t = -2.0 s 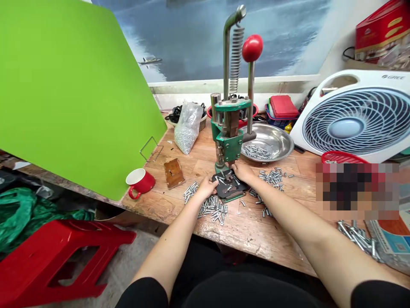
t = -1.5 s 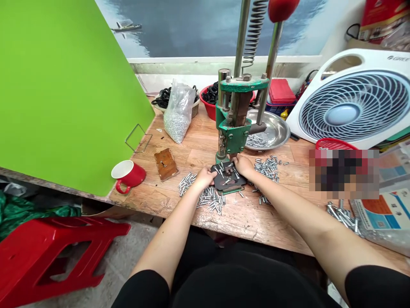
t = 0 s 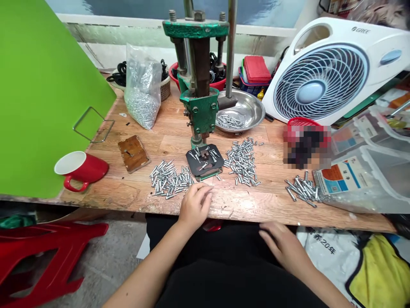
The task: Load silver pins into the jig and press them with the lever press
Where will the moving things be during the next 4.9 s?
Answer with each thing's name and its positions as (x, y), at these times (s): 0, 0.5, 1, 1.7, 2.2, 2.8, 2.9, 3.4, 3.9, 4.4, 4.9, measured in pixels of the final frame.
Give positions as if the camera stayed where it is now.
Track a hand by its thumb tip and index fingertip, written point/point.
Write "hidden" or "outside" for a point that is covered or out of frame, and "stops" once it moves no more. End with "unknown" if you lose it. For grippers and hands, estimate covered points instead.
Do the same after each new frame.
small silver pin: hidden hidden hidden (258, 189) (219, 196) (200, 171) (201, 166) (206, 151) hidden hidden hidden
small silver pin: hidden hidden hidden hidden hidden hidden hidden hidden (218, 179) (218, 180) (208, 189)
left hand: (209, 195)/(213, 188) (203, 201)/(205, 193) (204, 194)/(205, 185) (216, 205)/(222, 192) (220, 205)/(223, 192) (198, 181)/(201, 176) (201, 172)/(202, 168) (202, 158)/(208, 149) (203, 159)/(207, 150) (204, 166)/(206, 160) (210, 192)/(213, 190)
right hand: (264, 237)/(259, 231) (274, 218)/(273, 219) (274, 230)/(278, 239) (254, 193)/(257, 190) (223, 198)/(221, 199) (223, 190)/(220, 189) (223, 190)/(220, 188) (230, 188)/(226, 188) (228, 186)/(225, 186) (219, 183)/(221, 180) (213, 192)/(209, 192)

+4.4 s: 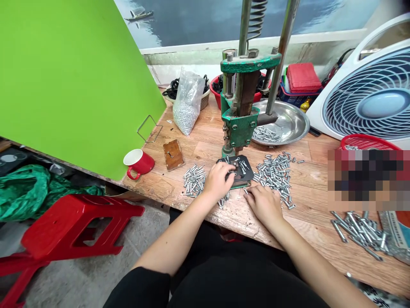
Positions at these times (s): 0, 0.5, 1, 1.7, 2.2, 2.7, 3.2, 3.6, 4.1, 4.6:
small silver pin: (246, 192) (236, 199) (225, 186) (240, 195) (239, 194) (237, 196) (231, 193) (223, 182) (221, 170) (226, 162)
left hand: (234, 175)/(237, 170) (237, 203)/(241, 201) (228, 188)/(229, 188) (244, 197)/(244, 203) (241, 196)/(242, 200) (239, 199)/(239, 206) (234, 195)/(236, 202) (224, 188)/(224, 182) (222, 174)/(225, 171) (227, 165)/(230, 162)
right hand: (247, 194)/(249, 192) (241, 203)/(236, 202) (240, 194)/(239, 197) (246, 193)/(244, 196) (244, 195)/(239, 193) (243, 198)/(239, 197) (244, 194)/(245, 193) (245, 172)/(242, 170) (236, 163)/(232, 163) (235, 164)/(232, 163)

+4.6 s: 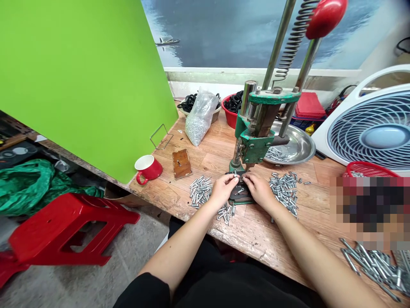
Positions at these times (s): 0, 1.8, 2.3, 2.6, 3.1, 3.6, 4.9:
steel press lever with red ball knob: (302, 75) hidden (318, 166) (313, 170) (300, 78) stops

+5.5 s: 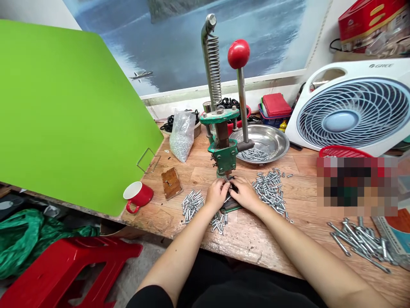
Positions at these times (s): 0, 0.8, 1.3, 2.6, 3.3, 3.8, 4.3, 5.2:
left hand: (227, 183)/(228, 183) (228, 184)/(228, 183) (227, 184)/(229, 186) (219, 188)/(222, 189) (219, 189)/(223, 189) (218, 187)/(222, 186) (219, 185)/(222, 184) (227, 186)/(228, 184)
right hand: (230, 189)/(228, 182) (231, 186)/(228, 181) (230, 186)/(226, 184) (232, 198)/(230, 196) (229, 187)/(228, 185) stops

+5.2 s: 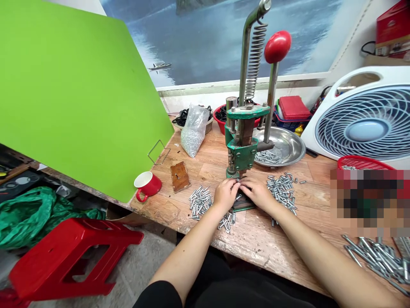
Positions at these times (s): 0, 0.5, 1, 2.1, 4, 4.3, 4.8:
steel press lever with red ball knob: (272, 93) (272, 93) (272, 93) (272, 93) (294, 173) stops
right hand: (241, 186)/(238, 185) (242, 185)/(238, 185) (242, 185)/(238, 184) (242, 187)/(237, 185) (352, 219)/(330, 222) stops

